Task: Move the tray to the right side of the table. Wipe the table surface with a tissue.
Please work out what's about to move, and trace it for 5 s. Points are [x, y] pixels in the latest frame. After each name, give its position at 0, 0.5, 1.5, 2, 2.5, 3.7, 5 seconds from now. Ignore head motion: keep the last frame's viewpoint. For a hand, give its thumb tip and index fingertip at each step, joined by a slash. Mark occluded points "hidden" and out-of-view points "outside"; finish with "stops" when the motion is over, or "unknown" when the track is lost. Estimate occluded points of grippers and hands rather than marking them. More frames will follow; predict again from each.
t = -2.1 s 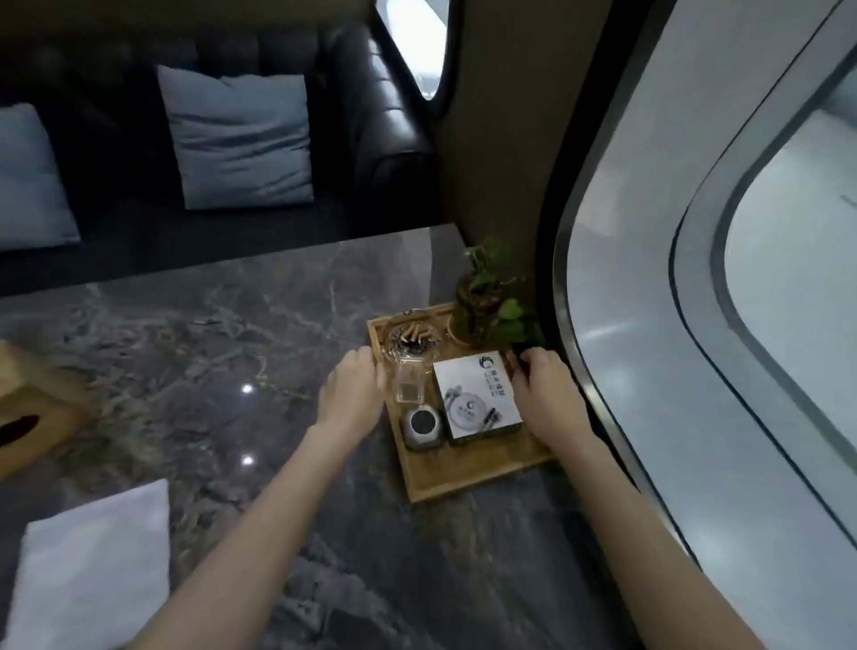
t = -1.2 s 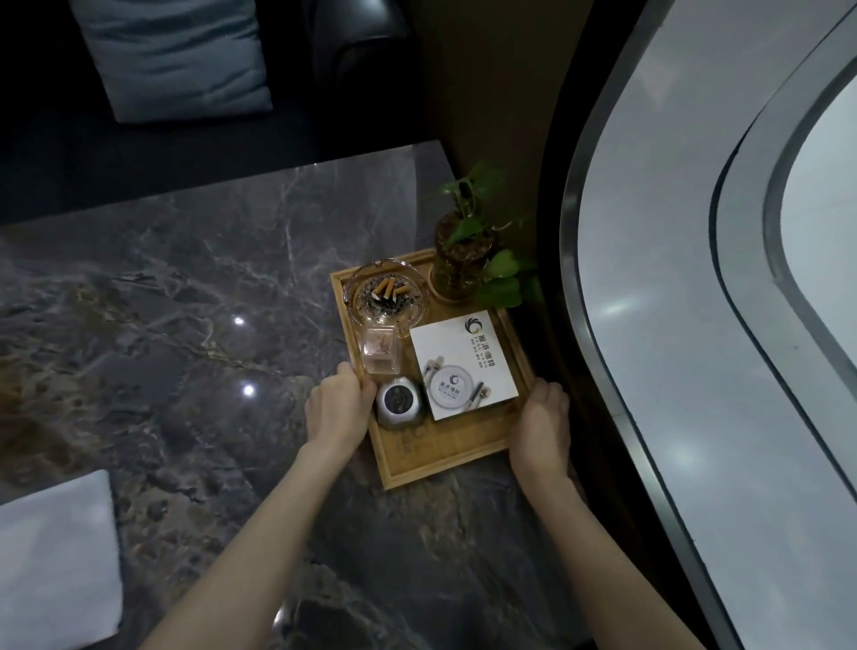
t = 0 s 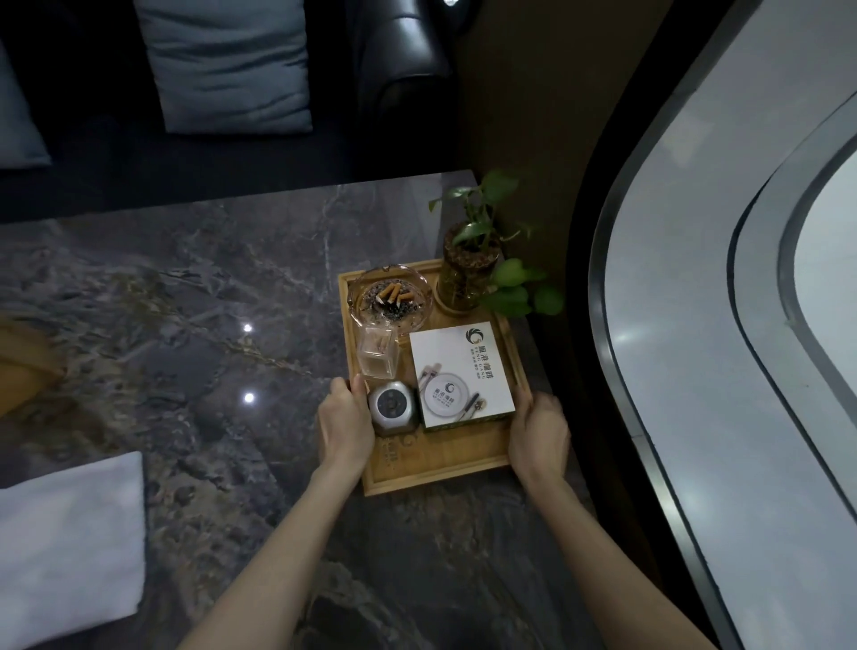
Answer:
wooden tray with plant and small items: [431, 373] [332, 379] [247, 418] stops
folded white cloth tissue: [67, 547] [67, 547] [67, 547] [67, 547] [67, 547] [95, 538] [415, 405]
left hand: [354, 371]/[357, 392] [237, 391]/[247, 414] [149, 430]/[152, 455] [147, 437]/[157, 447] [144, 448]/[142, 473] [34, 589]/[5, 585] [388, 395]/[359, 339]
right hand: [525, 389]/[524, 404] [430, 386]/[431, 405] [340, 431]/[343, 455] [338, 435]/[346, 447] [332, 424]/[339, 432] [115, 512]/[104, 489] [454, 396]/[405, 406]

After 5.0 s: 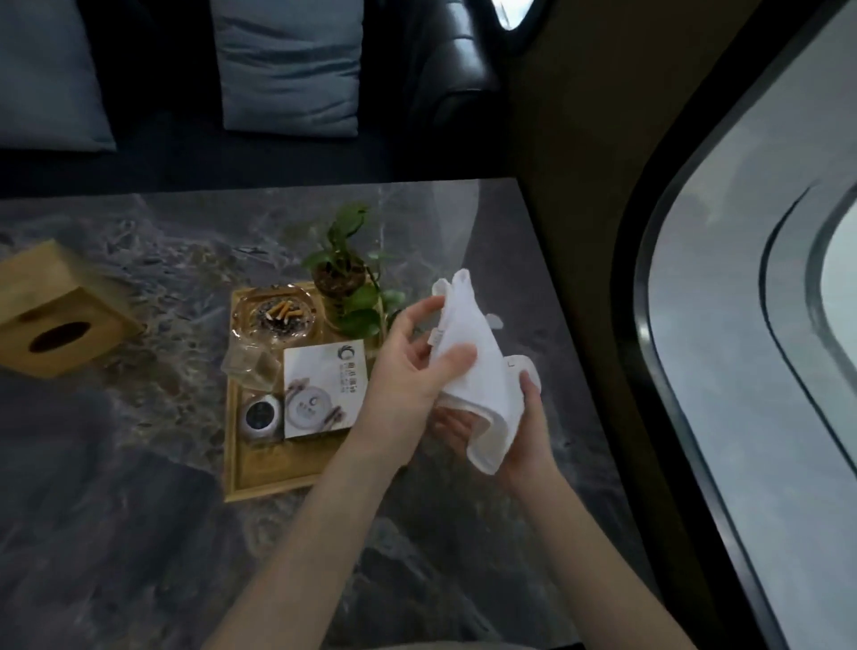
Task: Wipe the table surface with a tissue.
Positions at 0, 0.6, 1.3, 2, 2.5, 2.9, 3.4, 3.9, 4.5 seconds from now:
folded white cloth tissue: [475, 373] [520, 358] [504, 329] [510, 302] [512, 271] [484, 295] [506, 305] [525, 309] [526, 319]
left hand: [475, 345]/[451, 297] [461, 361]/[464, 345] [451, 348]/[432, 327] [448, 351]/[429, 325] [444, 352]/[428, 333] [448, 348]/[423, 324] [448, 349]/[419, 325] [448, 342]/[422, 322] [463, 335]/[442, 322]
right hand: [510, 367]/[458, 378] [564, 326]/[525, 330] [487, 313]/[482, 310] [473, 312]/[493, 277] [476, 274]/[499, 246] [443, 309]/[462, 274] [485, 329]/[481, 299] [496, 321]/[495, 300] [567, 286]/[536, 287]

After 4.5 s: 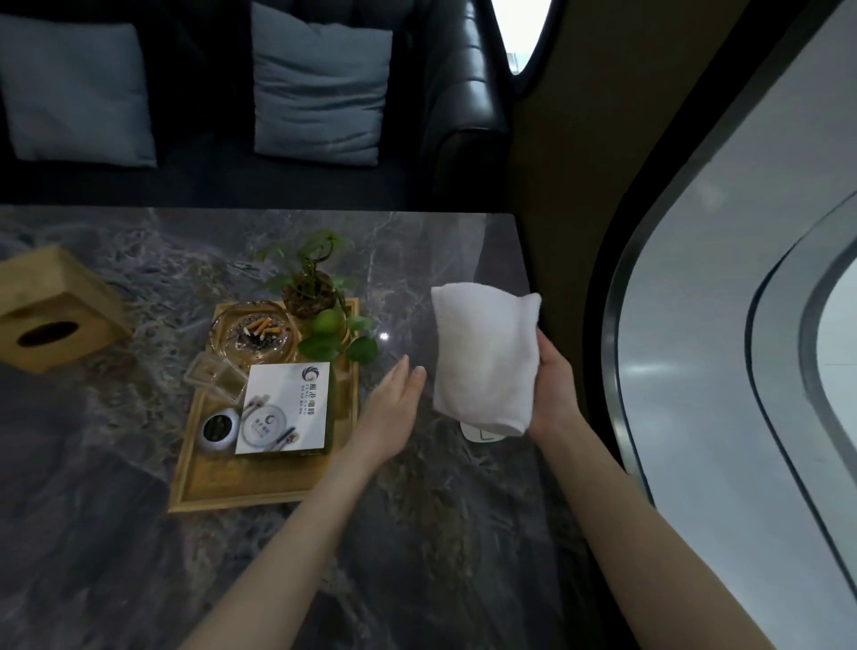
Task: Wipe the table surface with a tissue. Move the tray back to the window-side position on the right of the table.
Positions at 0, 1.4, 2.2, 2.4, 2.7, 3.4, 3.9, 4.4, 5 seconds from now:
folded white cloth tissue: [485, 357] [112, 419] [128, 439] [131, 438] [129, 437] [112, 441] stops
left hand: [419, 367]/[407, 352] outside/[36, 370] [25, 479]/[23, 445] [40, 502]/[47, 470] [38, 505]/[47, 474] [186, 481]/[175, 449] [191, 477]/[188, 470] [180, 463]/[182, 461] [174, 427]/[196, 454]
right hand: [528, 326]/[495, 325] [109, 404]/[122, 380] [115, 468]/[159, 418] [127, 485]/[139, 446] [139, 514]/[139, 459] [347, 457]/[354, 444] [344, 467]/[355, 481] [346, 463]/[354, 475] [350, 417]/[349, 436]

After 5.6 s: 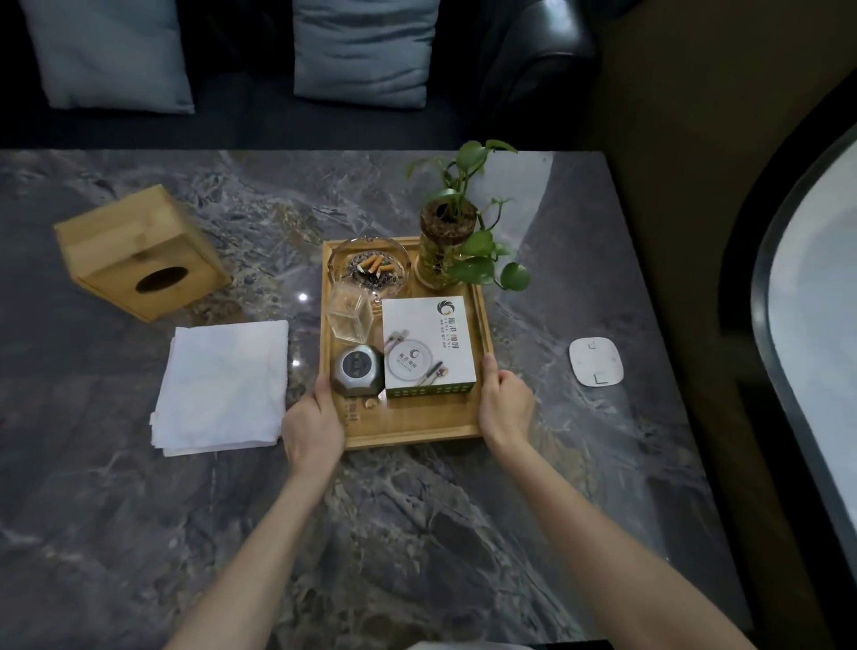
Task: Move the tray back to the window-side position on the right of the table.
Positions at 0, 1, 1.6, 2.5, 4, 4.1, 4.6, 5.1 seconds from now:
wooden tray with plant and small items: [404, 340] [569, 315] [568, 331] [568, 333] [586, 313] [587, 311] [586, 307] [594, 312]
left hand: [318, 370]/[327, 396] [503, 333]/[508, 368] [510, 344]/[512, 376] [522, 354]/[498, 377] [564, 397]/[521, 357] [565, 394]/[521, 355] [571, 391]/[526, 348] [581, 395]/[535, 352]
right hand: [493, 352]/[480, 391] [673, 335]/[646, 366] [669, 345]/[647, 366] [664, 365]/[662, 376] [630, 417]/[667, 378] [638, 416]/[666, 375] [631, 405]/[652, 375] [641, 413]/[665, 381]

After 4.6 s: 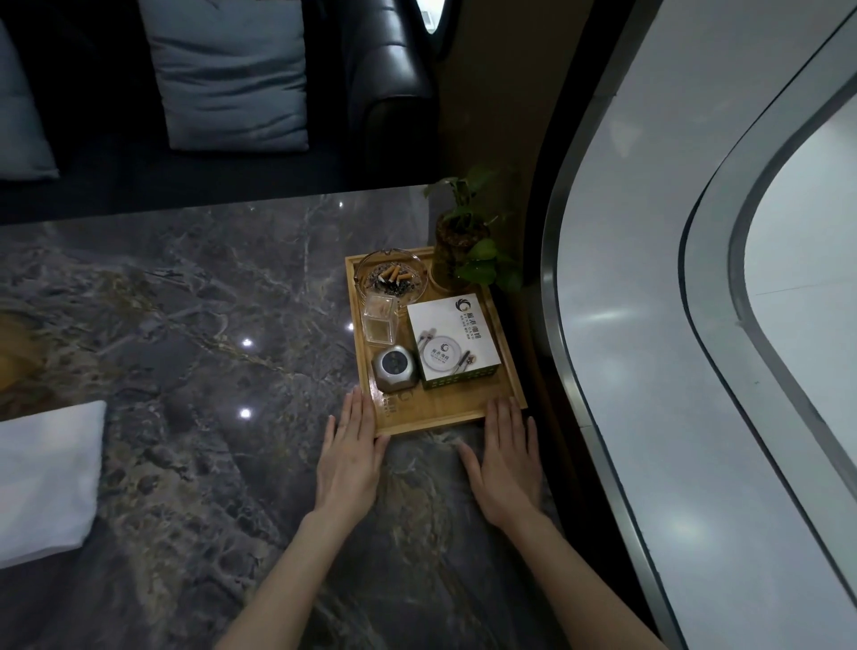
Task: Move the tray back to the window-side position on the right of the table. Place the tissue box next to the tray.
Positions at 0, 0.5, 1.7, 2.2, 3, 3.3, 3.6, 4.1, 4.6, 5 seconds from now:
wooden tissue box: [17, 351] [17, 351] [17, 351] [17, 351] [17, 351] [23, 355] [31, 352] [78, 323] [260, 336] [405, 384]
left hand: [387, 435]/[360, 391] [396, 438]/[368, 394] [387, 426]/[387, 408] [158, 394]/[166, 418] outside outside outside outside [136, 425]/[86, 322] [345, 489]/[302, 376]
right hand: [461, 436]/[494, 398] [472, 443]/[505, 403] [443, 439]/[486, 408] [244, 375]/[259, 381] outside outside outside outside/[3, 305] [199, 346]/[221, 337] [419, 421]/[422, 405]

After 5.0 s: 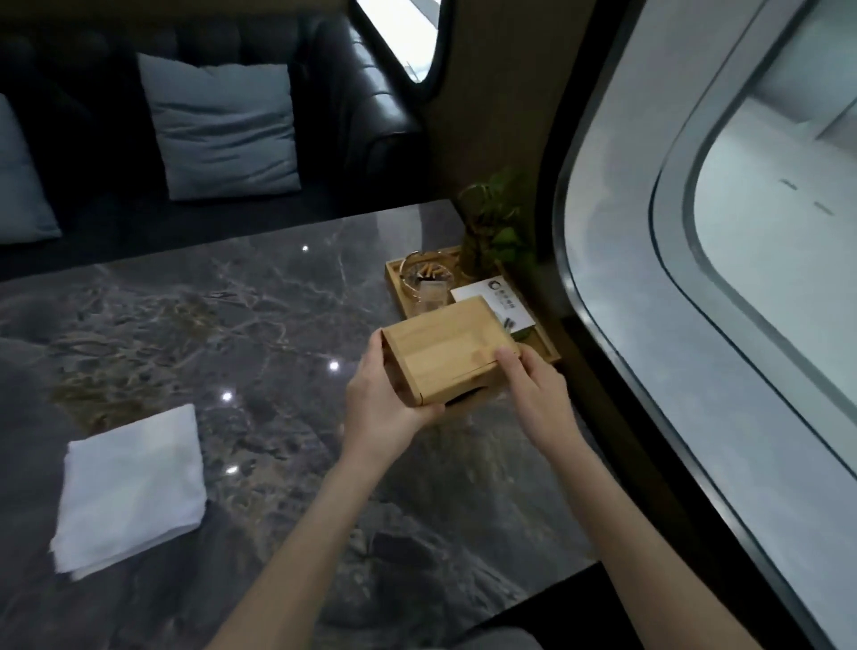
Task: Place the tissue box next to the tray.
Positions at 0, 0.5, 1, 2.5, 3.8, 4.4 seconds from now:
wooden tissue box: [451, 354] [526, 408] [522, 418] [533, 430] [522, 437] [538, 431]
left hand: [449, 408]/[399, 331] [545, 464]/[488, 378] [541, 471]/[487, 395] [545, 447]/[499, 401] [504, 427]/[469, 405] [523, 442]/[492, 395]
right hand: [501, 344]/[492, 342] [592, 403]/[580, 395] [587, 414]/[576, 402] [582, 407]/[595, 373] [556, 403]/[563, 371] [543, 473]/[574, 435]

